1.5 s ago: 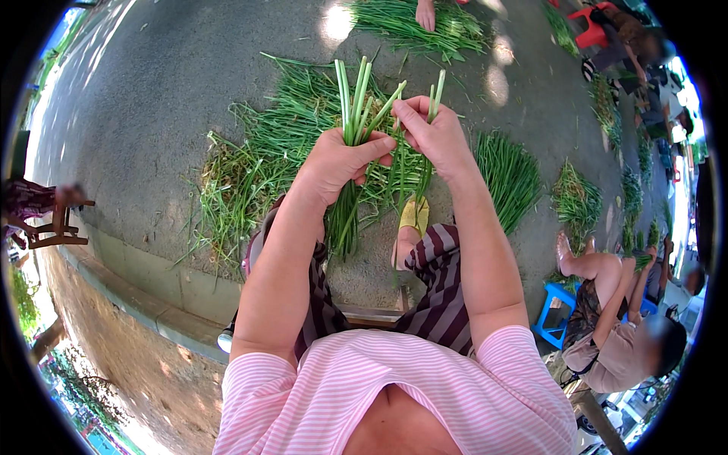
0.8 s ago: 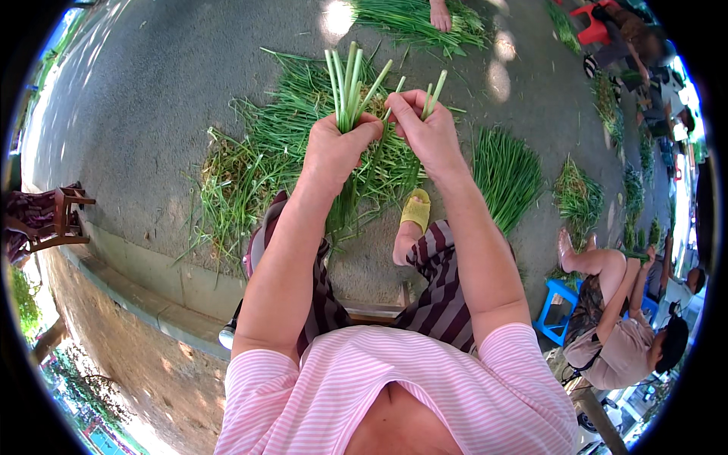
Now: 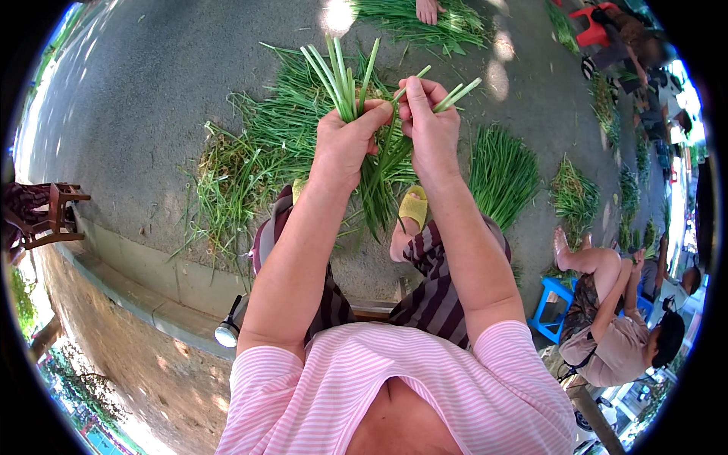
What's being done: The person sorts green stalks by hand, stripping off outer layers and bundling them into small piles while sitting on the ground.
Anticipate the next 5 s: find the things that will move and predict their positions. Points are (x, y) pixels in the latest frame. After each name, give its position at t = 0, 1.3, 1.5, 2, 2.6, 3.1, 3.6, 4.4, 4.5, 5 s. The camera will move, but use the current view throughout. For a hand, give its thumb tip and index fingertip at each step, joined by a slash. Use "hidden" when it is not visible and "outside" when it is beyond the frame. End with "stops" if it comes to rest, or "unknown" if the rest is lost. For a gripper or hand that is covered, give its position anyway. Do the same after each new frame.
bunch of green stalks: (357, 127) (350, 126) (350, 127) (357, 136) (352, 123) (216, 139) (313, 113) (331, 111) (336, 113) (341, 111)
bunch of green stalks: (421, 123) (407, 125) (410, 123) (430, 130) (429, 142) (433, 138) (420, 136) stops
left hand: (387, 107)/(384, 108) (371, 91)/(371, 96) (375, 94)/(374, 97) (391, 112)/(388, 113) (375, 106)/(372, 104) (225, 99)/(226, 98) (354, 78)/(343, 82) (360, 73)/(363, 80) (366, 74)/(369, 80) (375, 85)/(371, 86)
right hand: (414, 80)/(404, 87) (402, 73)/(398, 77) (409, 72)/(400, 76) (395, 86)/(393, 91) (396, 99)/(391, 107) (403, 92)/(392, 102) (391, 93)/(377, 103) (383, 105)/(379, 108) (386, 98)/(382, 101) (381, 99)/(380, 101)

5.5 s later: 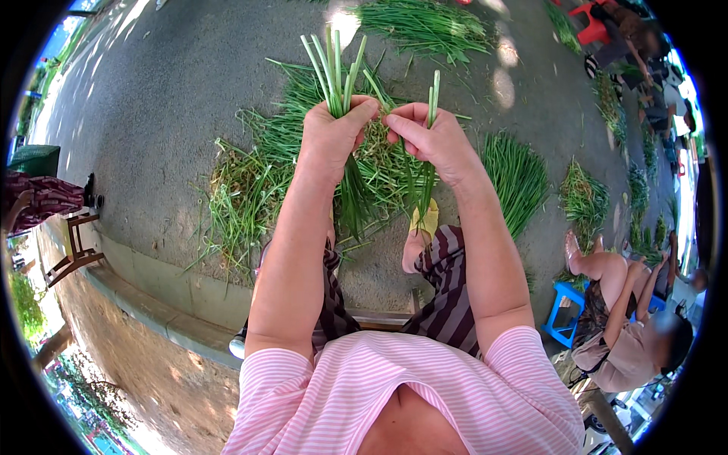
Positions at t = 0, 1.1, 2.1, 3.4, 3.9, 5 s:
bunch of green stalks: (344, 132) (363, 143) (292, 121) (357, 141) (375, 143) (348, 146)
bunch of green stalks: (429, 148) (435, 131) (496, 132) (493, 130) (501, 129) (494, 117)
left hand: (376, 101)/(375, 103) (397, 117)/(403, 122) (311, 98)/(311, 113) (379, 149)/(376, 141) (399, 149)/(394, 141) (388, 125)/(380, 115)
right hand: (390, 119)/(389, 122) (422, 86)/(407, 102) (530, 81)/(519, 83) (537, 80)/(526, 85) (542, 82)/(531, 85) (497, 72)/(477, 83)

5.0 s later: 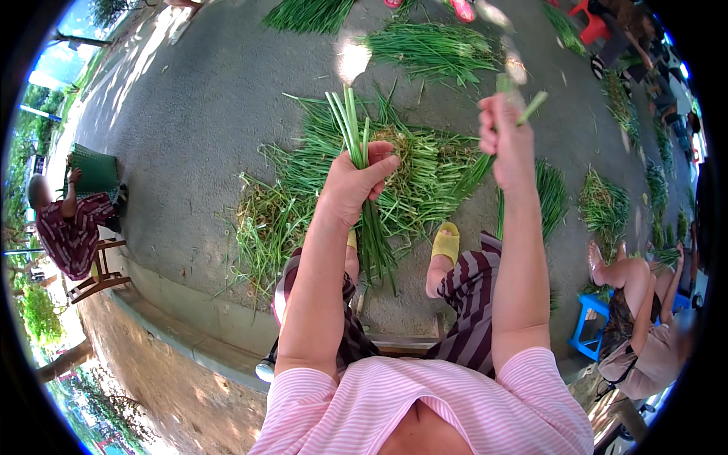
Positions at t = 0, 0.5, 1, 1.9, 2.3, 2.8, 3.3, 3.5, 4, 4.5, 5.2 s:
bunch of green stalks: (363, 182) (374, 179) (333, 171) (307, 180) (318, 178) (363, 187) (375, 191) (374, 186) (332, 163) (362, 176) (385, 188)
bunch of green stalks: (498, 142) (427, 177) (472, 158) (496, 159) (491, 159) (420, 187) (429, 179) (442, 172) (499, 163) (475, 167) (449, 169)
left hand: (398, 160)/(391, 151) (406, 178)/(401, 142) (346, 140)/(354, 136) (320, 140)/(324, 135) (339, 143)/(341, 135) (392, 169)/(388, 150) (401, 173)/(401, 163) (384, 154)/(394, 154) (354, 150)/(354, 148) (397, 159)/(395, 155) (422, 179)/(418, 172)
right hand: (497, 97)/(480, 111) (385, 155)/(381, 152) (466, 104)/(462, 109) (532, 105)/(523, 106) (518, 102)/(505, 105) (394, 145)/(388, 163) (396, 151)/(396, 152) (423, 129)/(422, 132) (512, 107)/(511, 111) (473, 110)/(470, 116) (431, 119)/(422, 140)

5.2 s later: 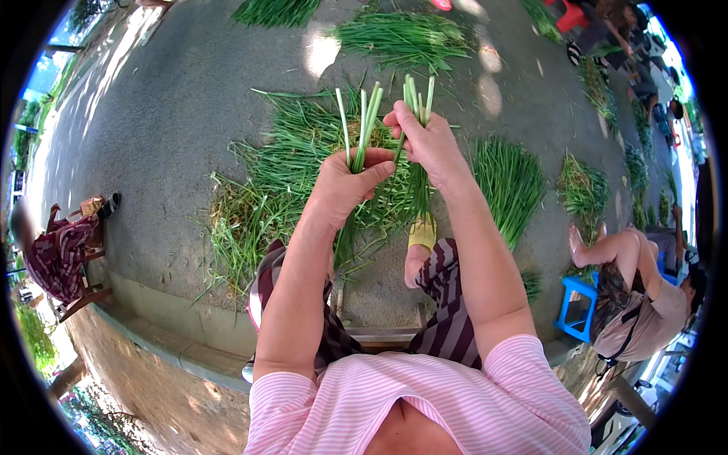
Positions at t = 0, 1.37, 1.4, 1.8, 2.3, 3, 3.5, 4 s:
bunch of green stalks: (353, 176) (344, 172) (346, 174) (319, 160) (258, 162) (277, 155) (339, 162) (348, 174)
bunch of green stalks: (419, 154) (422, 153) (420, 155) (430, 146) (477, 142) (471, 139) (404, 146) (415, 154)
left hand: (391, 165)/(387, 159) (363, 144)/(373, 148) (367, 144)/(376, 148) (328, 131)/(338, 130) (254, 121)/(264, 119) (282, 124)/(295, 120) (349, 137)/(364, 132) (366, 144)/(377, 145)
right hand: (398, 103)/(390, 125) (390, 111)/(388, 118) (388, 112)/(388, 120) (404, 104)/(401, 110) (511, 89)/(501, 91) (511, 88)/(501, 90) (402, 93)/(385, 113) (398, 98)/(393, 109)

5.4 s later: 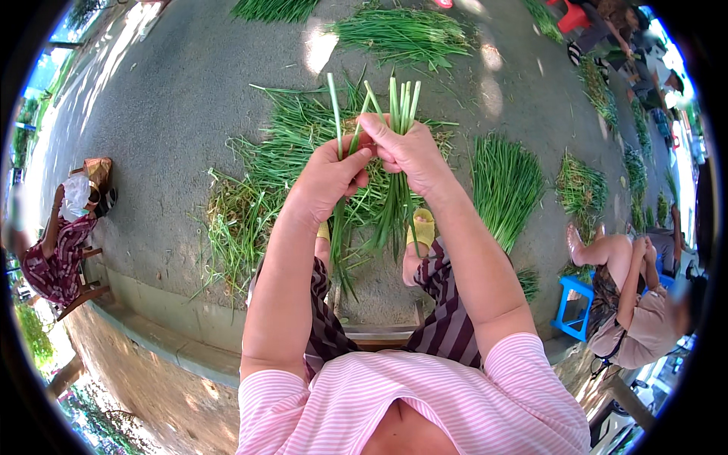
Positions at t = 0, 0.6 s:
bunch of green stalks: (340, 176) (288, 154)
bunch of green stalks: (398, 165) (465, 142)
left hand: (372, 148)/(380, 149) (298, 122)/(313, 121)
right hand: (367, 118)/(365, 131) (492, 84)/(484, 90)

